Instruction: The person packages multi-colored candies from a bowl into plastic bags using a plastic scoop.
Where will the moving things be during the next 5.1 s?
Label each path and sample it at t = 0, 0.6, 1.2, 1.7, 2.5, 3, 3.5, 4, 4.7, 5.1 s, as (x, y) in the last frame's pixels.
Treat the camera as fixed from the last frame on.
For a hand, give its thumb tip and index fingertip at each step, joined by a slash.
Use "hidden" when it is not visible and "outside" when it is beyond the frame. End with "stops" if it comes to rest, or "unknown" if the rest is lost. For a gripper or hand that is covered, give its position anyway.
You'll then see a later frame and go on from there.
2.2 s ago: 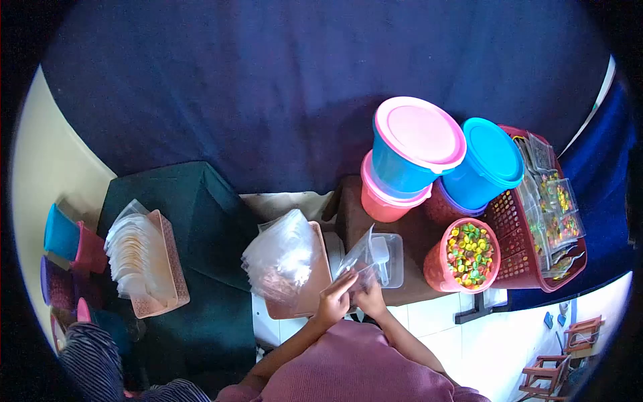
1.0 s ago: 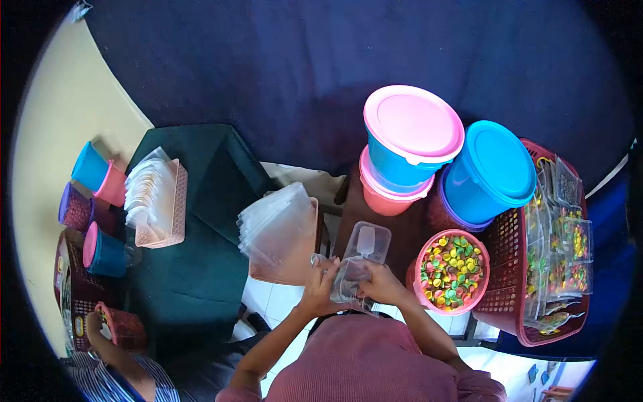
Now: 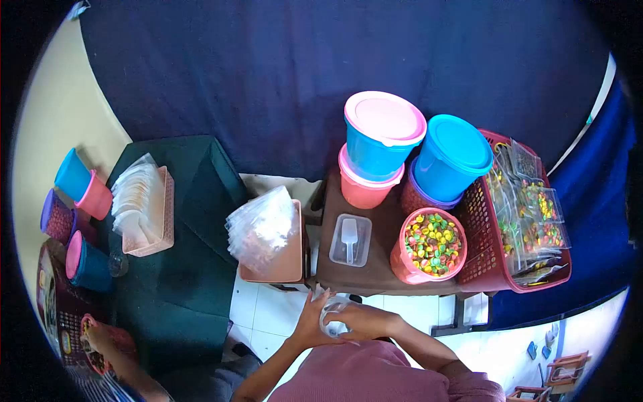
clear plastic zip bag: (335, 315) (312, 292) (312, 281) (320, 297) (336, 293) (358, 277) (369, 272) (327, 257) (322, 250) (326, 268)
translucent plastic scoop: (350, 236) (350, 235) (346, 237) (352, 243) (418, 239) (455, 212) (473, 223) (475, 247) (466, 289) (456, 279)
open pink tub of colorful candies: (430, 246) (430, 246) (430, 246) (430, 246) (430, 246) (430, 246) (430, 246) (430, 246) (433, 244) (415, 237)
left hand: (347, 344)/(329, 292) (330, 311)/(289, 278) (331, 301)/(290, 268) (335, 320)/(303, 279) (328, 316)/(295, 255) (336, 250)/(314, 237) (329, 283)/(329, 229) (286, 261)/(296, 212) (280, 250)/(295, 207) (291, 278)/(289, 234)
right hand: (342, 340)/(325, 322) (349, 251)/(353, 246) (350, 252)/(355, 252) (364, 273)/(360, 269) (443, 260)/(435, 258) (470, 228)/(466, 227) (480, 215)/(482, 215) (472, 250)/(470, 242) (457, 263)/(458, 254) (443, 254)/(443, 243)

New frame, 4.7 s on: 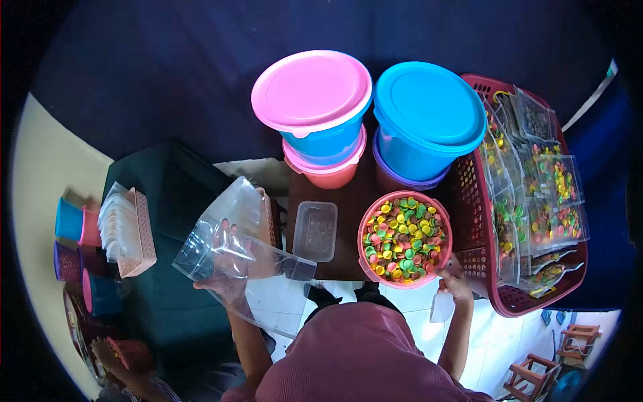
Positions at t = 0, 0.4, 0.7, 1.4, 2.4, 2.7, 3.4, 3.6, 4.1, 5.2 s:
clear plastic zip bag: (246, 275) (254, 293) (252, 306) (299, 266) (326, 276) (326, 276) (308, 268) (298, 265) (300, 283) (307, 270)
translucent plastic scoop: (442, 304) (431, 289) (425, 284) (410, 284) (393, 275) (382, 279) (369, 300) (424, 257) (409, 215) (394, 224)
open pink tub of colorful candies: (405, 240) (379, 234) (370, 232) stops
left hand: (195, 288)/(215, 229) (209, 315)/(219, 256) (210, 324)/(213, 274) (326, 301)/(283, 245) (349, 297)/(307, 256) (348, 305)/(308, 256) (332, 306)/(287, 245) (329, 303)/(277, 245) (337, 309)/(269, 270) (326, 304)/(295, 246)
right hand: (434, 269)/(441, 250) (414, 258)/(420, 237) (405, 251)/(410, 231) (386, 287)/(393, 260) (343, 307)/(340, 290) (341, 304)/(334, 297) (350, 298)/(353, 276) (444, 237)/(434, 249) (427, 204)/(420, 220) (444, 212)/(428, 223)

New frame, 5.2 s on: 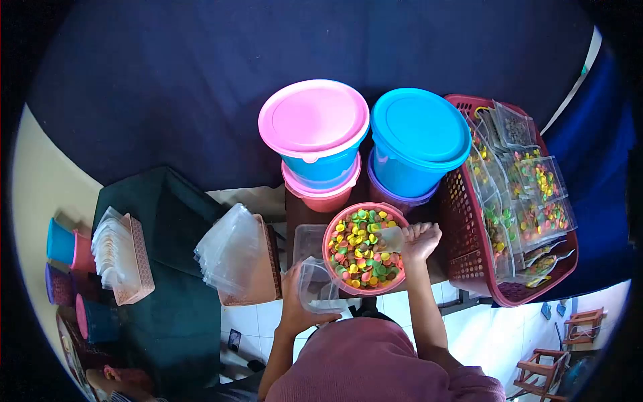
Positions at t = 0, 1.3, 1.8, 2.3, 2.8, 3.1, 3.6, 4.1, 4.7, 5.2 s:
clear plastic zip bag: (318, 286) (336, 283) (333, 280) (329, 281) (336, 290) (338, 291) (339, 280) (313, 281) (329, 298) (332, 295)
translucent plastic scoop: (394, 238) (379, 259) (414, 255) (404, 255) (399, 246) (400, 238) (372, 272) (417, 235) (399, 247) (403, 253)
left hand: (340, 317)/(305, 266) (359, 307)/(321, 261) (352, 308)/(317, 259) (350, 310)/(315, 259) (358, 314)/(312, 275) (360, 314)/(314, 275) (363, 306)/(326, 258) (335, 311)/(293, 261) (352, 321)/(305, 281) (352, 320)/(311, 276)
right hand: (439, 222)/(425, 234) (406, 245)/(397, 251) (424, 245)/(423, 250) (441, 249)/(427, 256) (439, 234)/(426, 243) (444, 222)/(430, 232) (405, 249)/(395, 261) (433, 216)/(428, 227) (391, 244)/(393, 242) (429, 242)/(420, 253)

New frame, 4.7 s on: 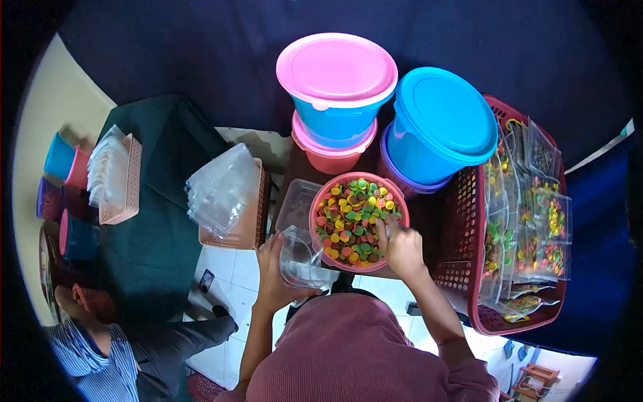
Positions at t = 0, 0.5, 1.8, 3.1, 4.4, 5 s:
clear plastic zip bag: (302, 261) (306, 259) (319, 263) hidden (291, 263) (314, 260)
translucent plastic scoop: (391, 229) (393, 237) (344, 261) (372, 202) (390, 216) (393, 224)
left hand: (318, 293)/(282, 236) (320, 292)/(289, 233) (335, 295)/(310, 234) unknown
right hand: (383, 224)/(386, 222) (423, 236)/(411, 243) (358, 256)/(358, 258) (403, 190)/(392, 199) (427, 193)/(411, 208) (439, 220)/(420, 225)

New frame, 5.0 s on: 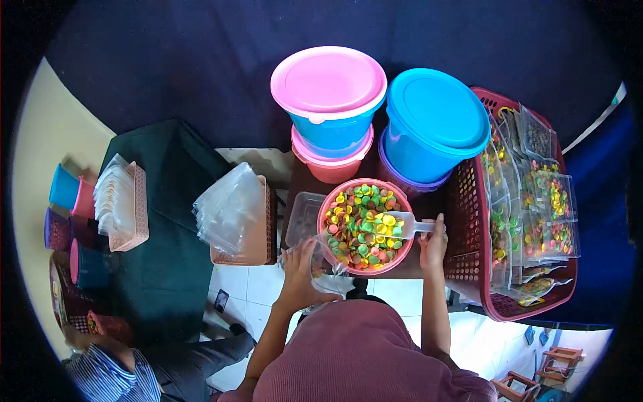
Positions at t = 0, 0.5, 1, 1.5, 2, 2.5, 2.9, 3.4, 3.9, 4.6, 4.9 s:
translucent plastic scoop: (399, 225) (353, 266) (412, 240) (390, 254) (387, 259) (395, 245) (397, 244) (393, 240) (354, 265) (363, 213) (352, 238)
left hand: (340, 299)/(314, 240) (354, 301)/(323, 243) (336, 303)/(300, 247) (328, 299)/(299, 239) (334, 303)/(300, 246) unknown
right hand: (442, 215)/(425, 222) (354, 256)/(357, 257) (420, 219)/(425, 229) (388, 226)/(399, 235) (386, 274)/(399, 270) (421, 248)/(418, 251) (420, 248)/(414, 251) (429, 240)/(416, 247) (373, 260)/(373, 261) (383, 227)/(379, 220) (373, 249)/(372, 241)

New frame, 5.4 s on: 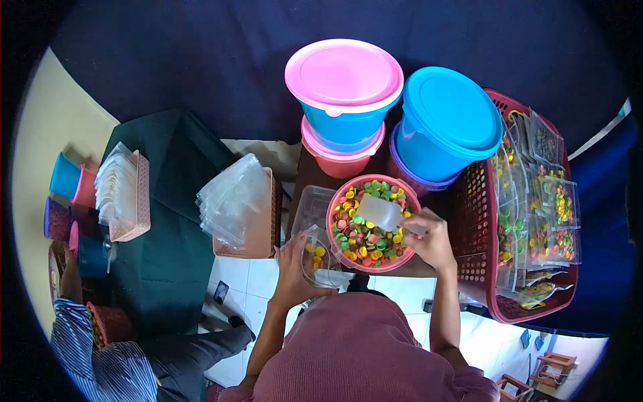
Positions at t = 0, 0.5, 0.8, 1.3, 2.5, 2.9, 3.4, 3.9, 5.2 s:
translucent plastic scoop: (385, 214) (383, 221) (390, 218) (396, 221) (397, 226) (387, 230) (385, 228) (383, 227) (353, 263)
left hand: (335, 293)/(306, 235) (341, 297)/(307, 240) (344, 298)/(309, 244) (340, 298)/(308, 242) (347, 294)/(314, 239) (347, 295)/(316, 240) (343, 294)/(317, 237) (346, 292)/(323, 231) (349, 292)/(329, 230)
right hand: (408, 234)/(406, 227) (402, 236)/(400, 229) (410, 234)/(408, 226) (412, 253)/(412, 239) (406, 250)/(398, 247) (399, 246)/(390, 245) (396, 239)/(387, 239) (407, 244)/(397, 243) (377, 284)/(374, 272)

